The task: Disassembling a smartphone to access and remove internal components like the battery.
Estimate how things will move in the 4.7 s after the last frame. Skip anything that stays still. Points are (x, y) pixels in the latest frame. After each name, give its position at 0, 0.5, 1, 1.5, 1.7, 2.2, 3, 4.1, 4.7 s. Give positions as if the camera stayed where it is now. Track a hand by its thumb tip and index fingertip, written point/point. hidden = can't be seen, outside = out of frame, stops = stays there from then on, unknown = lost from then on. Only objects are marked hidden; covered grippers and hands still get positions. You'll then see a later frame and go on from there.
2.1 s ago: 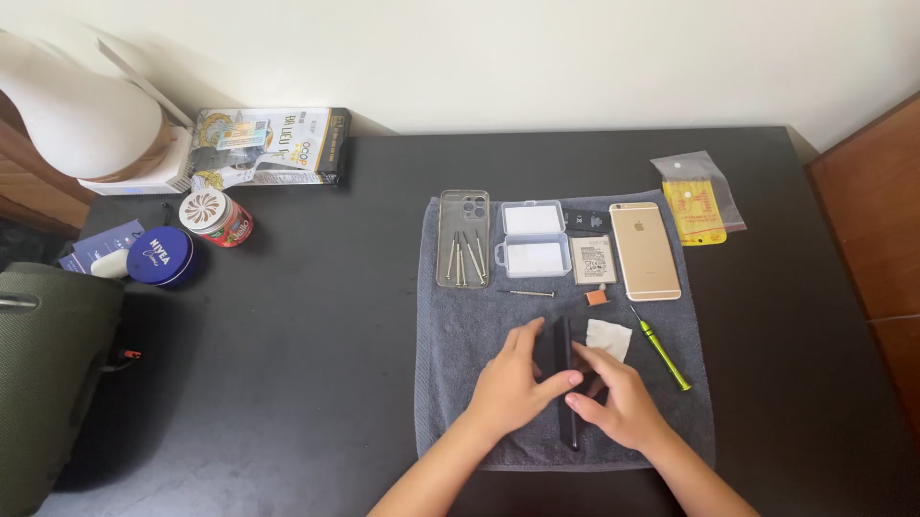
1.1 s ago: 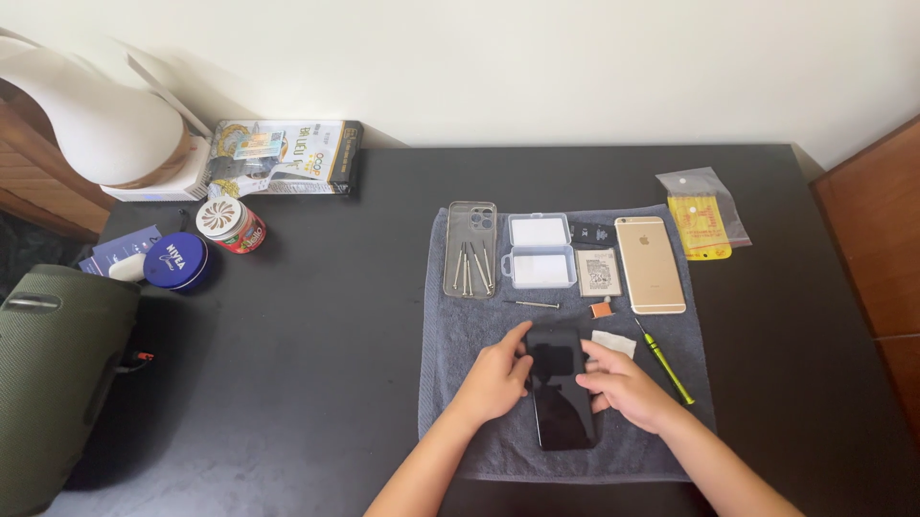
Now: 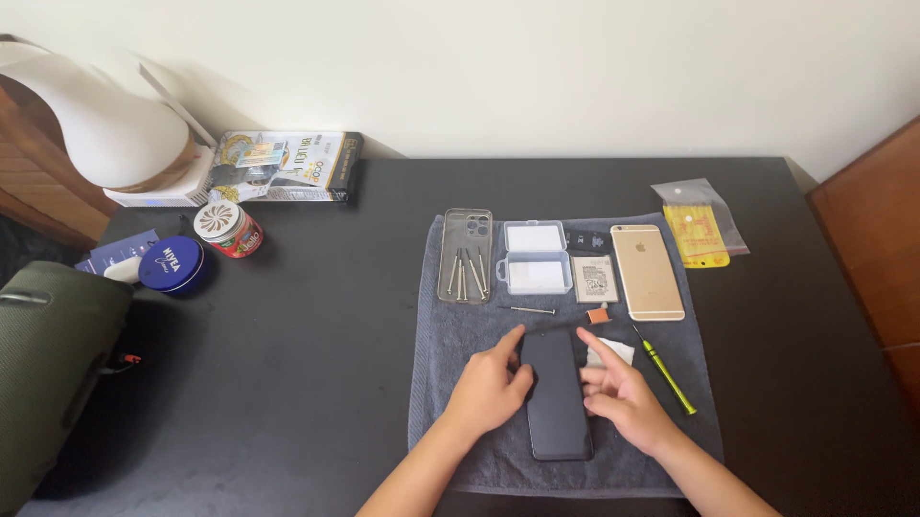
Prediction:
black smartphone: (555, 393) (540, 395) (537, 382) (541, 384) (538, 387) (536, 385) (568, 394) (559, 410) (566, 404)
left hand: (524, 368)/(522, 326) (558, 379)/(520, 314) (554, 371)/(505, 315) (556, 373)/(503, 309) (552, 375)/(508, 313) (550, 366)/(502, 312) (575, 443)/(570, 354) (564, 443)/(568, 358) (586, 449)/(566, 343)
right hand: (585, 399)/(576, 328) (568, 444)/(557, 375) (570, 452)/(556, 378) (576, 451)/(557, 374) (575, 448)/(562, 368) (557, 464)/(564, 374) (611, 423)/(587, 355) (600, 435)/(575, 354) (598, 422)/(585, 356)

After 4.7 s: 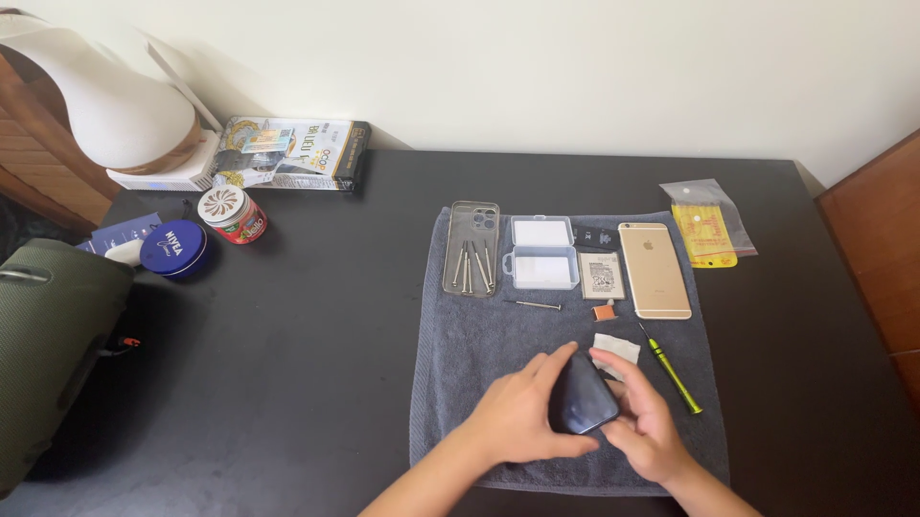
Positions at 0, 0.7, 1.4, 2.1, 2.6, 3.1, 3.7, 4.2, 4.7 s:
black smartphone: (572, 402) (570, 405) (571, 410) (568, 412) (576, 413) (575, 423) (574, 428) (576, 440) (586, 456)
left hand: (592, 447)/(573, 342) (595, 440)/(573, 342) (598, 442)/(570, 345) (598, 444)/(582, 354) (597, 434)/(597, 381) (596, 434)/(597, 398) (594, 438)/(592, 417) (584, 444)/(582, 417) (601, 453)/(590, 436)
right hand: (603, 422)/(592, 355) (607, 409)/(592, 359) (603, 405)/(591, 355) (605, 404)/(591, 351) (603, 410)/(593, 359) (601, 427)/(599, 379) (599, 437)/(605, 387) (587, 448)/(587, 402) (595, 464)/(598, 422)

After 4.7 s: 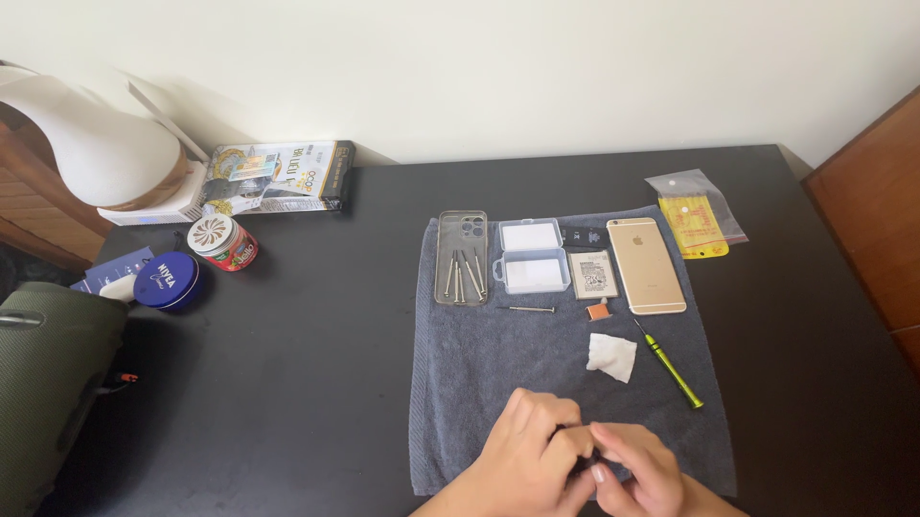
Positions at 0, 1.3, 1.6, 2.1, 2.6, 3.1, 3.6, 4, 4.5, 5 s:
black smartphone: (586, 462) (588, 399) (576, 404) (572, 415) (570, 429) (571, 440) (578, 444) stops
left hand: (599, 459)/(587, 442) (594, 405)/(585, 379) (592, 407)/(576, 379) (586, 407)/(565, 388) (576, 428)/(557, 405) (578, 435)/(565, 414) (585, 440)/(571, 422) (576, 455)/(578, 421) (568, 455)/(573, 418) (590, 433)/(567, 419)
right hand: (599, 469)/(598, 426) (603, 400)/(599, 362) (599, 398)/(590, 362) (600, 409)/(588, 381) (592, 429)/(581, 403) (594, 440)/(586, 422) (595, 447)/(594, 430) (598, 452)/(593, 428) (591, 452)/(588, 422) (590, 453)/(585, 422)

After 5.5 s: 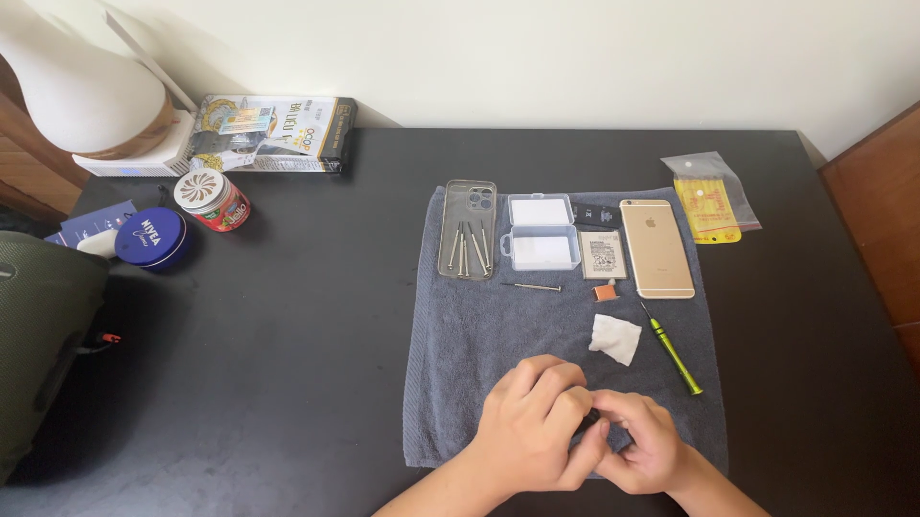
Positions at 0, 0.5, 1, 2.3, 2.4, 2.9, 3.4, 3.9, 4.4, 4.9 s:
black smartphone: (586, 422) (584, 422) (583, 423) (587, 427) (585, 425) (563, 410) (529, 391) (521, 377) (526, 377) (531, 389)
left hand: (601, 418)/(583, 404) (604, 417)/(581, 402) (600, 415)/(579, 403) (597, 422)/(573, 407) (592, 419)/(573, 410) (576, 397)/(549, 393) (533, 363)/(508, 359) (500, 320)/(482, 323) (502, 314)/(492, 317) (503, 325)/(499, 323)
right hand: (592, 434)/(592, 402) (594, 430)/(592, 400) (592, 430)/(590, 399) (585, 439)/(583, 386) (587, 439)/(587, 385) (554, 439)/(567, 396) (558, 432)/(532, 376) (568, 415)/(558, 355) (569, 407)/(549, 355) (571, 405)/(538, 354)

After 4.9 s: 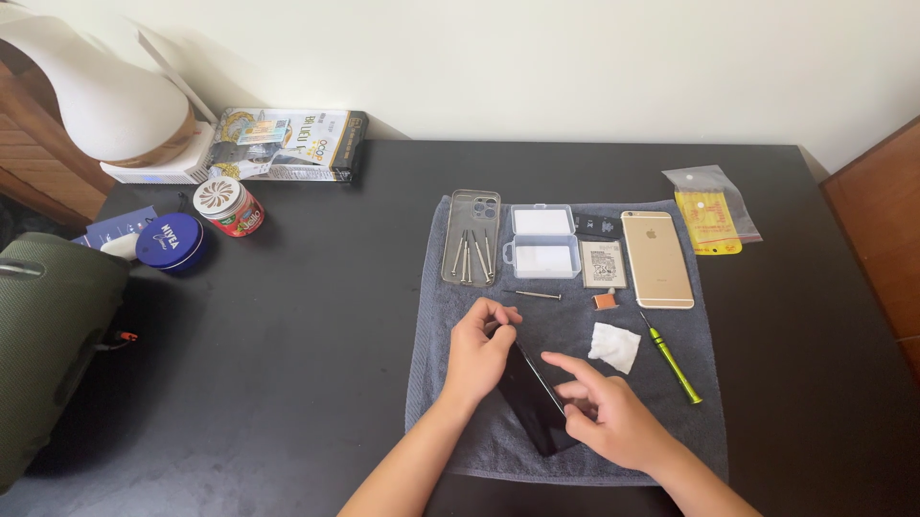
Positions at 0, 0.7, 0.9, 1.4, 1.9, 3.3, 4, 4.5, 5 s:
black smartphone: (532, 393) (533, 398) (534, 402) (548, 350) (544, 359) (537, 386) (542, 396) stops
left hand: (505, 330)/(501, 328) (515, 333)/(508, 328) (521, 335)/(512, 331) (556, 351)/(512, 285) (564, 385)/(534, 305) (578, 441)/(589, 355) (565, 438)/(593, 372) (565, 441)/(592, 381) (566, 442)/(595, 380)
right hand: (572, 410)/(539, 359) (570, 413)/(539, 354) (545, 418)/(542, 347) (568, 390)/(588, 354) (591, 413)/(594, 356) (591, 395)/(573, 328) (591, 406)/(559, 332) (591, 413)/(554, 344) (591, 408)/(557, 342)

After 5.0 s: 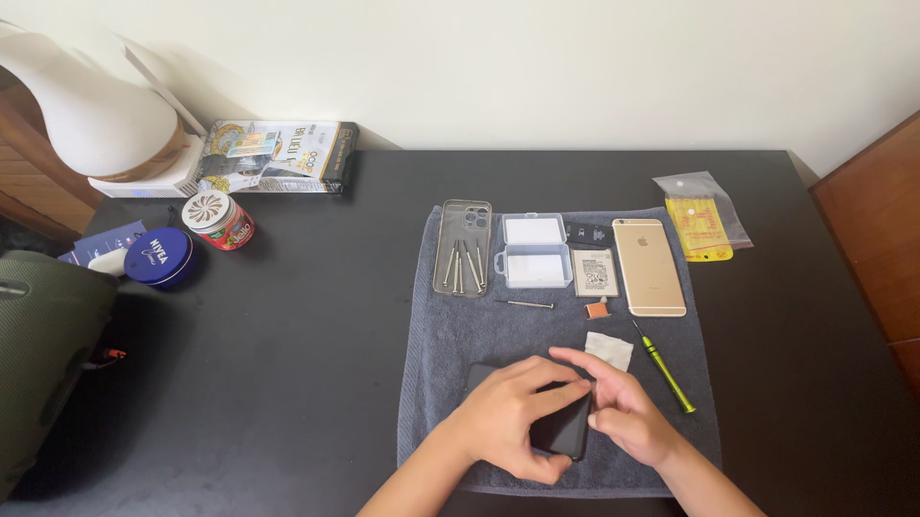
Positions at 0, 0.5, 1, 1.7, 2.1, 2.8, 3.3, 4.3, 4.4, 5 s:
black smartphone: (539, 415) (543, 407) (524, 382) (572, 388) (562, 399) (563, 397) (580, 386) (542, 362) (544, 360) (532, 364)
left hand: (560, 456)/(588, 392) (559, 437)/(574, 369) (501, 368)/(500, 313) (540, 429)/(552, 374) (560, 439)/(556, 391) (563, 427)/(569, 363) (561, 457)/(573, 358) (541, 365)/(466, 295) (545, 368)/(466, 297) (547, 384)/(495, 284)
right hand: (585, 419)/(550, 353) (585, 431)/(561, 339) (542, 450)/(534, 363) (610, 411)/(595, 378) (589, 417)/(582, 349) (575, 419)/(587, 324) (598, 397)/(613, 325) (571, 396)/(565, 355) (568, 398)/(560, 357) (563, 412)/(538, 369)

